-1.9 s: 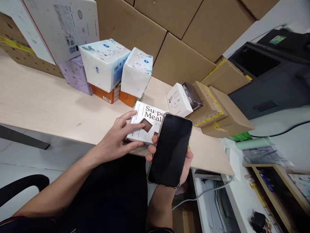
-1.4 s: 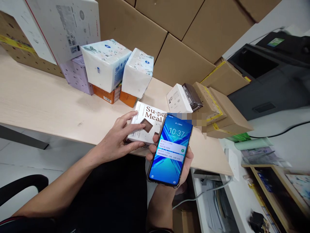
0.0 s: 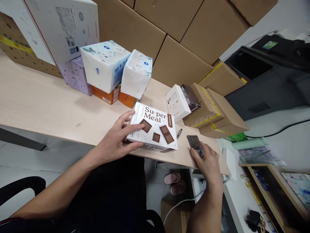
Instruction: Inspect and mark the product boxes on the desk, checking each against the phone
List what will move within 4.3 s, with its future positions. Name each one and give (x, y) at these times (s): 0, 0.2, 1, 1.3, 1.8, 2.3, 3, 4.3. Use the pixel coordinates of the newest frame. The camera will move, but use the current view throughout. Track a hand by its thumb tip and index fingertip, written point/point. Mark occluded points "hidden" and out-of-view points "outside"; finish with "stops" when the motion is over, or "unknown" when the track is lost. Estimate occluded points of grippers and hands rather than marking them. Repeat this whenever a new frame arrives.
dark smartphone: (196, 146) (200, 156) stops
white Super Meal box: (153, 127) (153, 127) (164, 130) (173, 108) (169, 100) (175, 100) stops
Manhua tissue pack: (137, 73) (137, 73) (137, 73) (137, 73) (137, 73) (139, 72) (149, 123) (152, 127)
black and clear pen: (179, 133) (179, 133) (179, 133) (179, 133) (179, 133) (179, 133) hidden (174, 139)
left hand: (141, 142)/(144, 127) (141, 142)/(143, 126) (135, 143)/(144, 139) (134, 136)/(139, 127) (135, 137)/(140, 131) (133, 133)/(137, 128) (129, 126)/(130, 113) (138, 126)/(141, 119)
right hand: (193, 148)/(196, 143) (187, 141)/(180, 144) (183, 144)/(185, 124) (173, 124)/(199, 112) (161, 108)/(188, 92) (138, 76)/(147, 75) (172, 126)/(169, 121) (177, 134)/(178, 128)

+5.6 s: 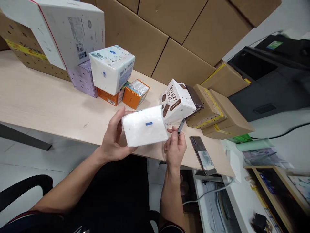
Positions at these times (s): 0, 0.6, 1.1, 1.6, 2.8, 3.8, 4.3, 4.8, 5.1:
dark smartphone: (202, 155) (202, 155) (202, 155) (202, 155) (202, 155) (196, 145) (198, 148) (209, 160) (194, 168)
Manhua tissue pack: (145, 126) (153, 126) (151, 122) (154, 127) (154, 127) (155, 125) stops
black and clear pen: (180, 129) (183, 137) (225, 162) (200, 144) (203, 148) (177, 134) stops
left hand: (142, 143)/(124, 107) (146, 141)/(150, 119) (145, 139)/(136, 107) (149, 138)/(143, 107) (148, 137)/(147, 110) (148, 136)/(144, 108) stops
right hand: (176, 131)/(171, 127) (184, 137)/(191, 126) (218, 155)/(207, 143) (180, 131)/(180, 125) (182, 133)/(179, 131) (186, 141)/(198, 136) (195, 148)/(202, 145) (217, 163)/(206, 148) (214, 161)/(185, 147)

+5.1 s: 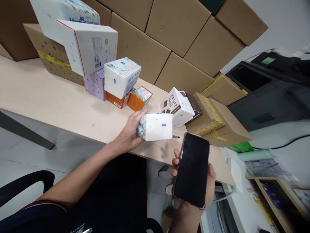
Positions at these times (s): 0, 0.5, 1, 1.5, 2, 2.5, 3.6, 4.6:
dark smartphone: (192, 170) (171, 162) (167, 158) (173, 160) (198, 156) (194, 149) (200, 157) (200, 157)
Manhua tissue pack: (156, 127) (155, 128) (153, 128) (154, 128) (158, 130) (158, 132) (197, 94) (198, 94)
small orange box: (140, 99) (140, 99) (140, 99) (140, 99) (140, 99) (140, 99) (140, 99) (147, 123)
left hand: (149, 136)/(147, 111) (149, 137)/(149, 112) (149, 138)/(150, 114) (149, 137)/(150, 114) (149, 138)/(150, 115) (149, 138)/(153, 117) (144, 131)/(145, 113) (143, 134)/(141, 110)
right hand: (210, 163)/(183, 149) (193, 157)/(159, 153) (187, 153)/(155, 145) (193, 158)/(164, 145) (193, 157)/(207, 152) (187, 150)/(198, 142) (191, 102)/(226, 97) (142, 133)/(159, 107)

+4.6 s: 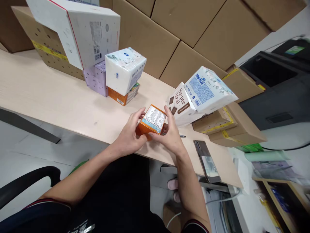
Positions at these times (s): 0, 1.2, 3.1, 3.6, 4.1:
small orange box: (152, 122) (153, 112) (157, 125) stops
left hand: (148, 134)/(146, 109) (150, 130)/(136, 101) (153, 147)/(151, 109) stops
right hand: (147, 133)/(165, 105) (175, 123)/(162, 116) unknown

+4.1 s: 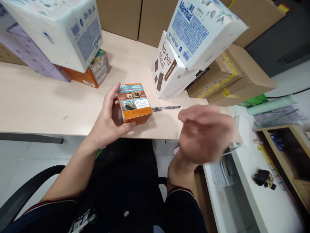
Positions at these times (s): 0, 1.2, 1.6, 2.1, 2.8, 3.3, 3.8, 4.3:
black and clear pen: (166, 108) (186, 107) (177, 111) (169, 112) (179, 95) (173, 93) (179, 95) (168, 114)
small orange box: (135, 104) (124, 94) (125, 91) (143, 108) (144, 100) (142, 101) (144, 105) (145, 103)
left hand: (139, 128)/(120, 83) (119, 111)/(100, 68) (127, 114)/(102, 66) (151, 120)/(141, 89) (153, 118)/(154, 112) (151, 118)/(154, 112) (153, 124)/(155, 112) (150, 119)/(152, 112)
right hand: (194, 113)/(175, 113) (176, 106)/(175, 108) (170, 106)/(169, 101) (160, 106)/(158, 101) (160, 89)/(157, 92) (156, 88)/(151, 94) (160, 90)/(156, 93) (172, 113)/(169, 105)

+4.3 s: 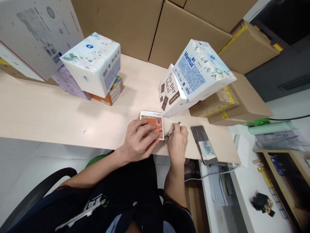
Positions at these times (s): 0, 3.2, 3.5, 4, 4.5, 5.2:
Manhua tissue pack: (93, 63) (93, 63) (93, 63) (93, 63) (93, 63) (112, 92)
small orange box: (152, 125) (150, 122) (150, 123) (149, 104) (155, 94) (155, 94)
left hand: (155, 139)/(158, 135) (155, 136)/(157, 133) (156, 137)/(157, 133) (141, 114)/(154, 107) (148, 99)/(159, 84) (112, 116)/(92, 85)
right hand: (175, 132)/(172, 123) (206, 146)/(201, 134) (196, 144)/(207, 136) (189, 141)/(192, 133) (169, 140)/(166, 136) (169, 139)/(166, 136)

